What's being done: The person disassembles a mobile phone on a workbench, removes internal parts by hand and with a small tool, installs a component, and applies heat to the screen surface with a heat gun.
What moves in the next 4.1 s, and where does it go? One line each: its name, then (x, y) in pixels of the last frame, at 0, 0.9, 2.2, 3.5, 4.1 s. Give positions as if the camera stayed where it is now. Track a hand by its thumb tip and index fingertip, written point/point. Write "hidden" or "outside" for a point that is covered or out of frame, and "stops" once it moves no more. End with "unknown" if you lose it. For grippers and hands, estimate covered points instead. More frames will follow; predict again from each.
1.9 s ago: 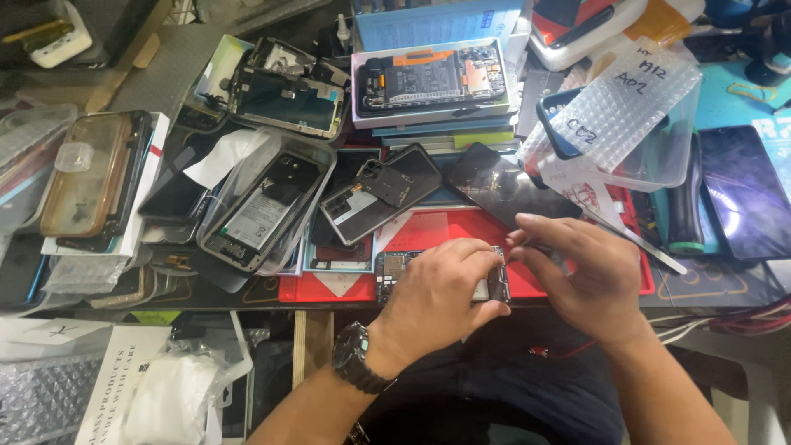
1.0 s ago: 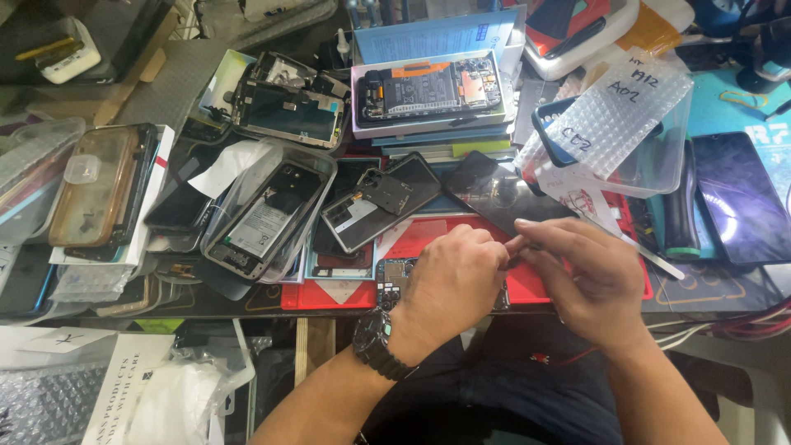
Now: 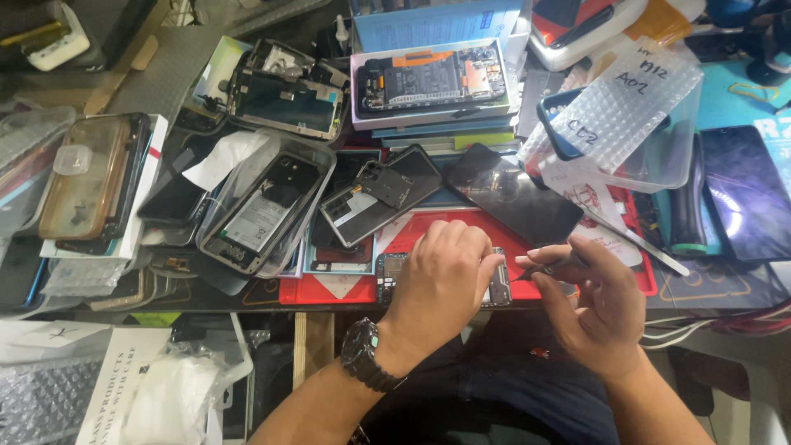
slim dark precision screwdriver: (552, 265) (544, 271) (547, 279) (525, 267) (526, 281)
left hand: (498, 261)/(482, 259) (499, 279)/(495, 275) (500, 282)/(494, 284) (359, 267)/(351, 267) (361, 272)/(354, 270)
right hand: (540, 282)/(577, 236) (530, 284)/(527, 255) (543, 282)/(540, 257) (529, 262)/(535, 239) (519, 281)/(507, 263)

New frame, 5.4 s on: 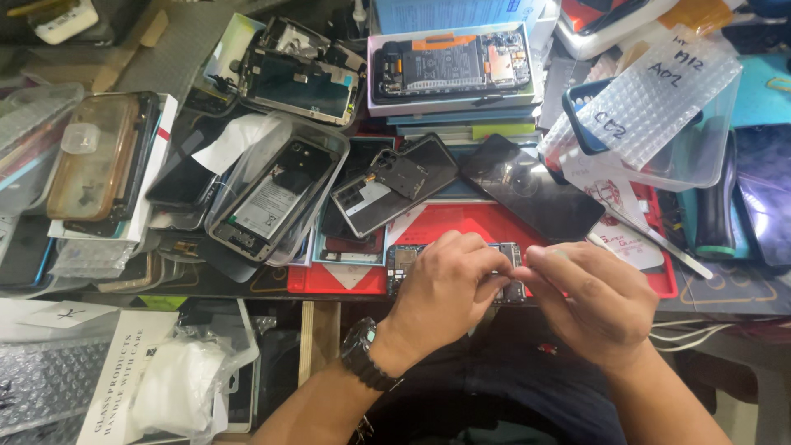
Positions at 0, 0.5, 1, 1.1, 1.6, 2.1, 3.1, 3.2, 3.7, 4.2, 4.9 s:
slim dark precision screwdriver: (556, 274) (533, 267) (541, 269) (539, 270) (549, 273) (560, 272) (573, 277) (572, 276) (572, 284) (560, 292) (558, 293)
left hand: (505, 284)/(504, 273) (503, 286)/(499, 273) (498, 283)/(503, 277) (500, 283)/(503, 277) (506, 285)/(500, 275) (510, 288)/(503, 274) (512, 260)/(507, 252) (511, 259)/(506, 254) (513, 257)/(498, 248) (510, 286)/(495, 276) (517, 291)/(512, 281)
right hand: (515, 271)/(538, 249) (524, 271)/(523, 247) (530, 267)/(536, 241) (538, 271)/(537, 239) (524, 277)/(528, 247) (541, 285)/(570, 243) (552, 284)/(584, 246) (554, 283)/(588, 245) (553, 289)/(584, 249) (541, 295)/(545, 279) (535, 301)/(550, 277)

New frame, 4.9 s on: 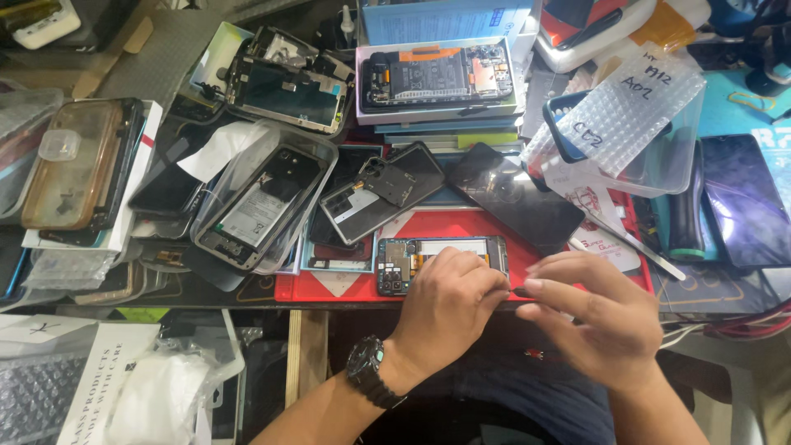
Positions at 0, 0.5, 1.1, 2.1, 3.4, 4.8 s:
slim dark precision screwdriver: (545, 297) (541, 290) (547, 295) (542, 289) (537, 283) (540, 301)
left hand: (506, 295)/(501, 286) (509, 296)/(502, 289) (511, 295)/(506, 286) (371, 261)/(362, 258) (355, 268)/(348, 262) (497, 300)/(492, 290)
right hand: (523, 304)/(538, 281) (532, 287)/(540, 264) (538, 299)/(541, 282) (530, 288)/(552, 256) (521, 284)/(533, 251) (520, 308)/(521, 296)

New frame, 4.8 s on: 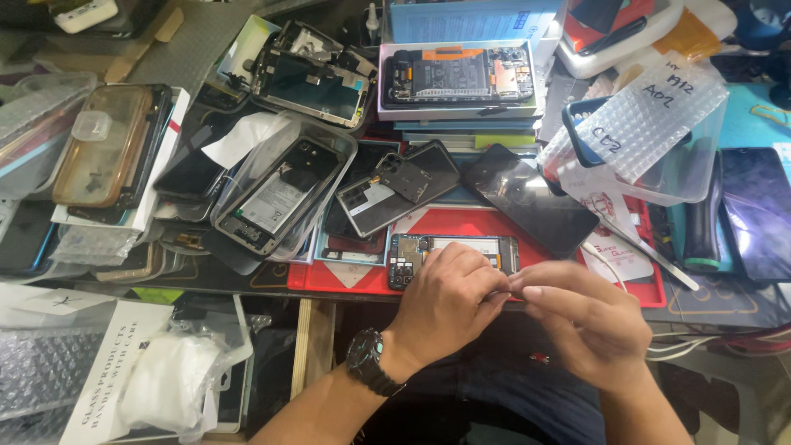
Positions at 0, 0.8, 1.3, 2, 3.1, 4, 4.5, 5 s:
slim dark precision screwdriver: (549, 298) (554, 296) (501, 201) (451, 178) (448, 171) stops
curved metal tweezers: (648, 251) (648, 251) (648, 251) (648, 251) (649, 238) (565, 330) (568, 324) (572, 316)
left hand: (505, 298)/(501, 288) (505, 299)/(501, 290) (496, 301)/(487, 284) (368, 258)/(359, 255) (496, 306)/(491, 232) (505, 314)/(518, 250) (509, 303)/(502, 266) (511, 301)/(500, 268)
right hand: (528, 306)/(530, 293) (548, 301)/(546, 285) (528, 239)/(530, 235) (468, 217)/(448, 199) (653, 253)/(661, 250) (567, 334)/(578, 322) (570, 330)/(580, 318) (574, 323)/(588, 311)

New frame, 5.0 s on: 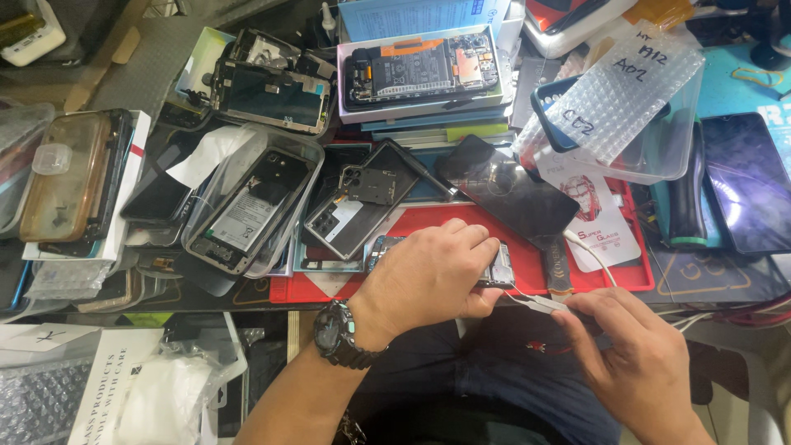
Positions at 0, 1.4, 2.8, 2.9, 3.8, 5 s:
curved metal tweezers: (555, 308) (556, 306) (564, 303) (563, 300) (567, 284) (536, 316)
right hand: (558, 316)/(572, 302) (558, 317)/(570, 301) (566, 305)/(582, 304) (568, 304)/(584, 303) (563, 297)/(587, 293) (544, 328)/(557, 319)

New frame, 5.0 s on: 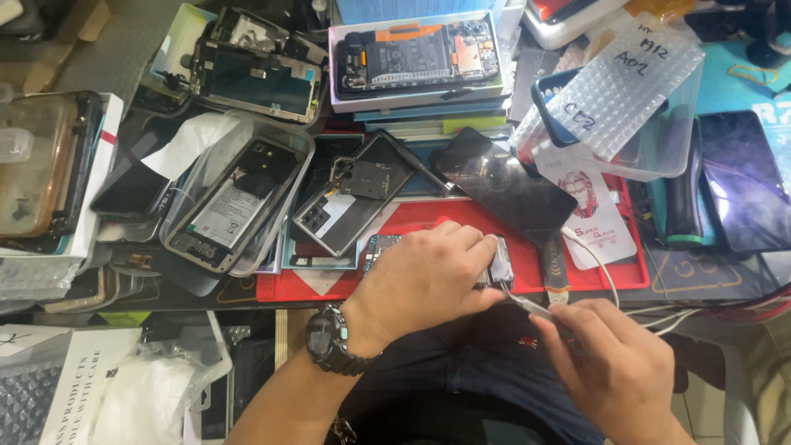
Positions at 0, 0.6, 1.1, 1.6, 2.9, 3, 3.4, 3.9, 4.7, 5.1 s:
opened phone with exposed white battery: (439, 261) (437, 263) (429, 266) (429, 266) (431, 274) (435, 287) (442, 304) (475, 341) (462, 333) (462, 340)
curved metal tweezers: (546, 315) (629, 232) (621, 225) (595, 233) stops
small black phone speaker cover: (501, 262) (497, 269) (359, 249) (337, 302) (316, 216) stops
left hand: (496, 299)/(487, 251) (501, 312)/(494, 234) (379, 283)/(349, 210) (362, 337)/(329, 256) (427, 352)/(434, 344) (437, 353)/(449, 334) (437, 332)/(442, 317) (451, 358)/(437, 309) (496, 423)/(487, 417) (508, 423)/(487, 423)
right hand: (543, 322)/(558, 314) (636, 252)/(642, 234) (642, 273)/(647, 262) (543, 288)/(542, 269) (467, 315)/(467, 218) (471, 328)/(480, 231) (477, 401)/(538, 277) (536, 351)/(477, 319) (541, 361)/(482, 325) (518, 369)/(474, 330)

